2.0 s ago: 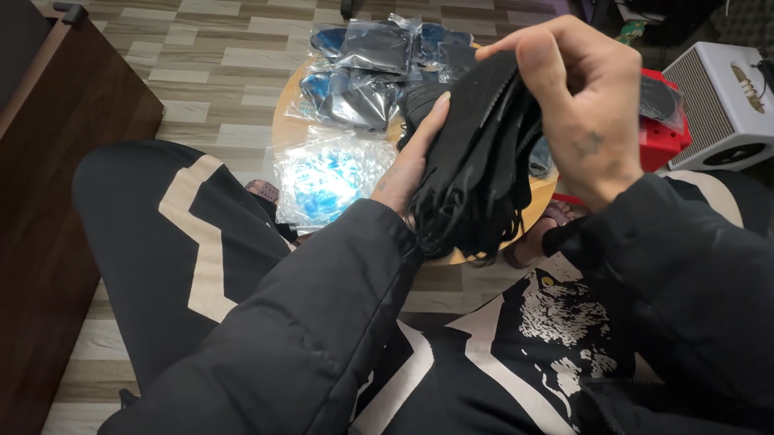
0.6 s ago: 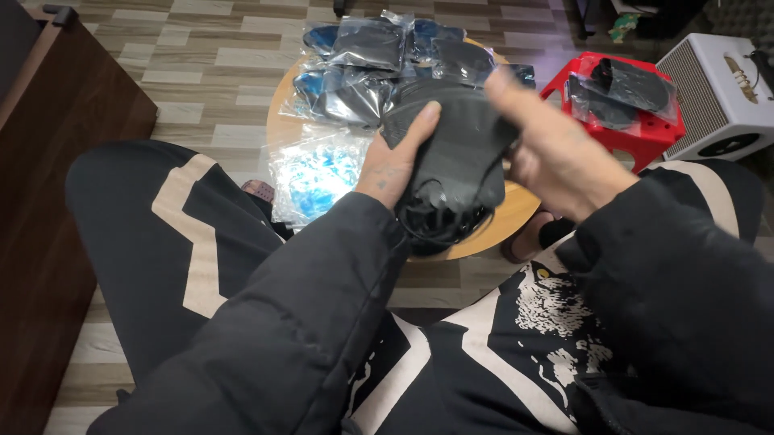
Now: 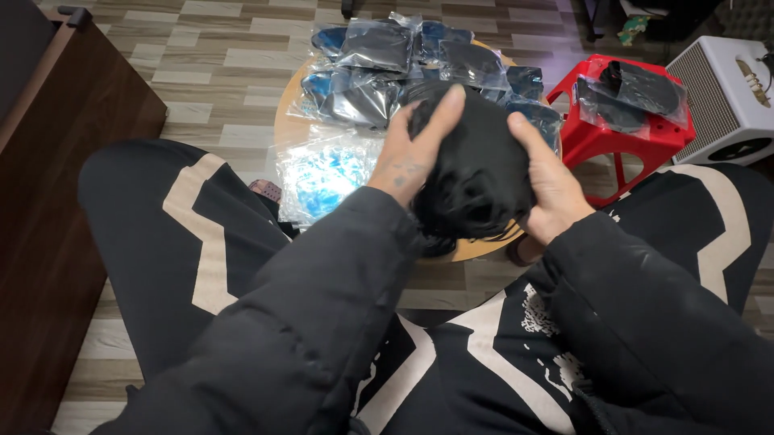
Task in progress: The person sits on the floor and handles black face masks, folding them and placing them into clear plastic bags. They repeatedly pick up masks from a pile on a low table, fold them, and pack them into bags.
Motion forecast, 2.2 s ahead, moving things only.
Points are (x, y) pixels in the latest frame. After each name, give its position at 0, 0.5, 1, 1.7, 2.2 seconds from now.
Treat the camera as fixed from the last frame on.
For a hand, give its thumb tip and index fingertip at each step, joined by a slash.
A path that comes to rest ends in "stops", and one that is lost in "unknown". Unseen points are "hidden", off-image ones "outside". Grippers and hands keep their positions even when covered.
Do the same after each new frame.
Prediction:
thick stack of black face masks: (472, 167) (482, 167) (486, 167) (508, 193) (539, 183)
left hand: (473, 93)/(430, 100) (489, 73)/(481, 20) (515, 74)/(525, 59) (498, 142)/(455, 161) (477, 185)/(429, 181)
right hand: (504, 111)/(488, 128) (515, 104)/(461, 120) (516, 101)/(459, 115) (525, 132)/(518, 156) (547, 141)/(553, 166)

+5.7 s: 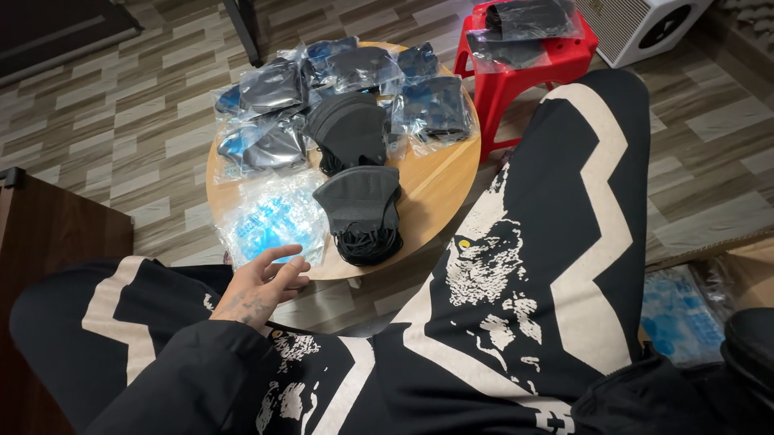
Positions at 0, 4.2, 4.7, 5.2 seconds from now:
left hand: (304, 257)/(302, 249) (312, 273)/(305, 265) (318, 232)/(315, 222) (225, 110)/(240, 58)

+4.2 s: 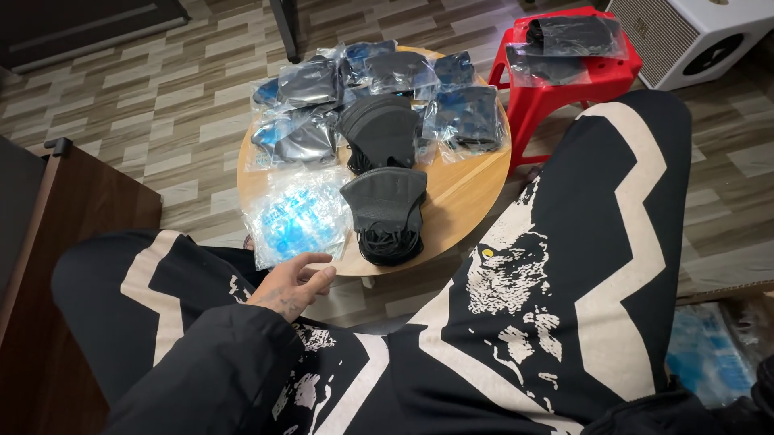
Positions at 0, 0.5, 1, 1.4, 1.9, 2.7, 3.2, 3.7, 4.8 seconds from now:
thick stack of black face masks: hidden hidden (350, 119) (185, 255) (281, 188) (286, 186) (282, 195) (256, 201) (239, 236)
left hand: (337, 266)/(330, 258) (349, 227)/(345, 218) (298, 101)/(303, 54) (316, 128)/(359, 124) (294, 124)/(363, 125) (288, 116)/(363, 111) (295, 121)/(370, 125) (292, 122)/(369, 136) (437, 198)/(424, 187)

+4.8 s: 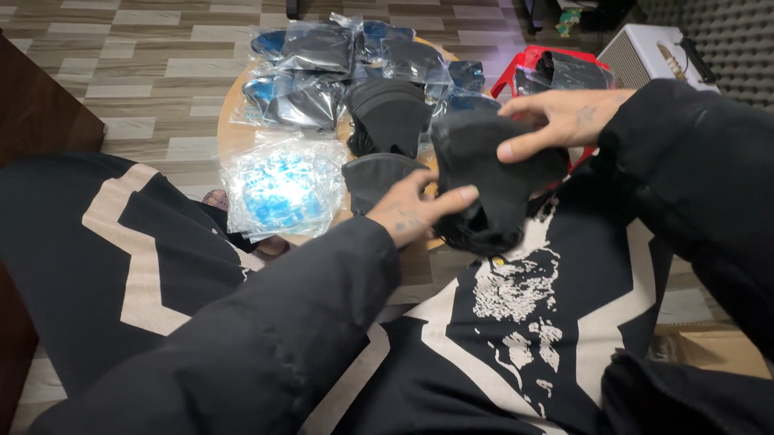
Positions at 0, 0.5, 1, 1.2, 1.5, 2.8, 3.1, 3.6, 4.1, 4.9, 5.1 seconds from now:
thick stack of black face masks: (493, 175) (479, 178) (487, 202) (463, 195) (460, 198) (450, 172) (473, 183) stops
black face mask: hidden hidden hidden hidden hidden hidden hidden (384, 184) (385, 183) (320, 204) (319, 207)
left hand: (481, 193)/(450, 180) (488, 204)/(450, 197) (400, 196)/(404, 196) (355, 188)/(359, 187) (343, 198)/(350, 202) (354, 213)/(348, 216) (355, 213)/(350, 215) (352, 216)/(350, 212) (348, 220)/(346, 213) (307, 194)/(301, 202) (302, 196)/(293, 201)
right hand: (495, 165)/(485, 139) (498, 178)/(493, 154) (498, 204)/(488, 186) (479, 198)/(468, 181) (484, 187)/(472, 176) (457, 166)/(459, 147) (453, 138)/(462, 125) (408, 192)/(419, 160) (419, 169)/(431, 156) (408, 185)/(413, 173) (413, 192)/(423, 163)

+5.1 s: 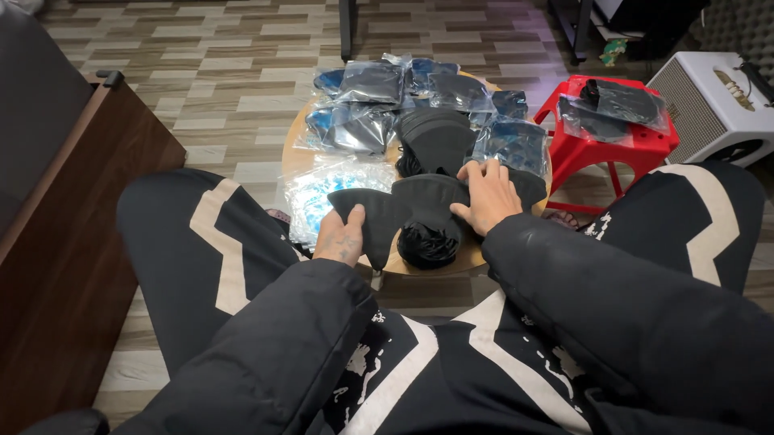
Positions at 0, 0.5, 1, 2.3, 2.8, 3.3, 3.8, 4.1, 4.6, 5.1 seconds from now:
black face mask: (369, 219) (375, 225) (365, 211) (408, 221) (411, 224) (394, 239) (368, 228) (370, 228) (373, 227) (373, 214)
black face mask: (429, 199) (430, 195) (459, 166) (413, 218) (416, 221) (398, 239) (371, 228) (372, 228) (375, 227) (375, 213)
black face mask: hidden hidden hidden hidden hidden (429, 196) (429, 196) (429, 196) (431, 200) (443, 220)
left hand: (357, 207)/(346, 213) (361, 210)/(355, 207) (363, 189)/(356, 200) (367, 175)/(392, 168) (364, 177)/(390, 172) (404, 217)/(379, 230) (362, 211)/(339, 225) (362, 215)/(341, 228) (365, 214)/(348, 226) (379, 198)/(367, 209)
right hand: (455, 208)/(465, 181) (461, 200)/(467, 180) (503, 171)/(501, 163) (434, 199)/(426, 212) (430, 204)/(422, 221) (428, 217)/(429, 230) (460, 217)/(457, 214) (450, 226)/(446, 216) (466, 197)/(465, 191) (469, 205)/(459, 195)

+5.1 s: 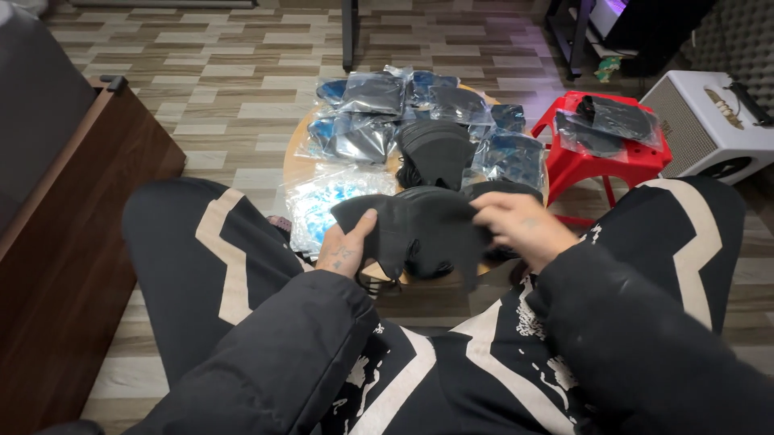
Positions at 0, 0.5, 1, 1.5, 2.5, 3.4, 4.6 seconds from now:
black face mask: (445, 232) (417, 245) (414, 244) (419, 238) (383, 237) (380, 229) hidden
black face mask: hidden hidden hidden hidden (430, 212) (466, 207) (413, 239)
left hand: (382, 209)/(369, 219) (426, 207)/(424, 214) (396, 174)/(397, 208) (365, 188)/(396, 181) (375, 218)/(367, 234) (370, 217)/(364, 232) (394, 191)/(384, 222)
right hand: (470, 218)/(460, 207) (442, 224)/(445, 221) (440, 223)/(446, 214) (437, 214)/(429, 225) (449, 218)/(462, 196) (492, 183)/(488, 172) (424, 211)/(425, 222)

